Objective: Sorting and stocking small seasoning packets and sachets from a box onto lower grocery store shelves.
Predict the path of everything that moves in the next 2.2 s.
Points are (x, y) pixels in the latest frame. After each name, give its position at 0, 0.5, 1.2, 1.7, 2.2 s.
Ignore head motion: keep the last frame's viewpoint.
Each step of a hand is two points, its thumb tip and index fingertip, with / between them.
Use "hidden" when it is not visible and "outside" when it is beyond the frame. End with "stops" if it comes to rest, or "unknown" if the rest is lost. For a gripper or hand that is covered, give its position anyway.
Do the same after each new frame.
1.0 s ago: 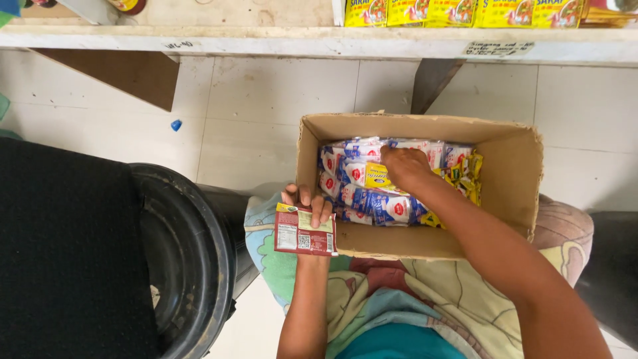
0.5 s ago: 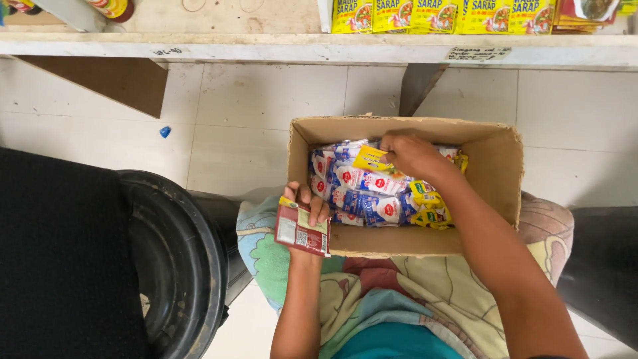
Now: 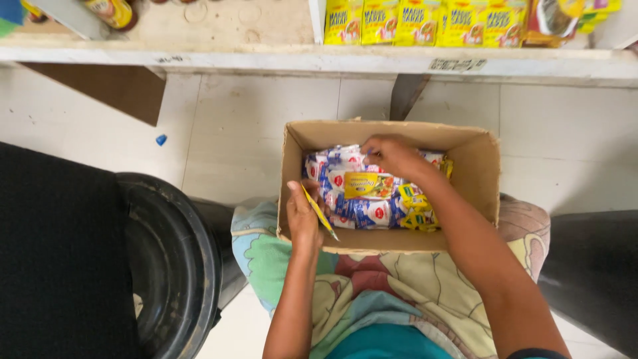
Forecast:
yellow oregano packet with dark red back: (319, 211) (334, 198) (357, 197) (365, 189) (321, 188)
left hand: (289, 183)/(316, 188) (305, 182)/(317, 184) (335, 197)/(330, 187) (354, 199)/(352, 184) (320, 203)/(319, 195)
right hand: (366, 159)/(366, 152) (376, 207)/(366, 203) (384, 210)/(383, 205) (397, 203)/(396, 201) (479, 206)/(482, 200)

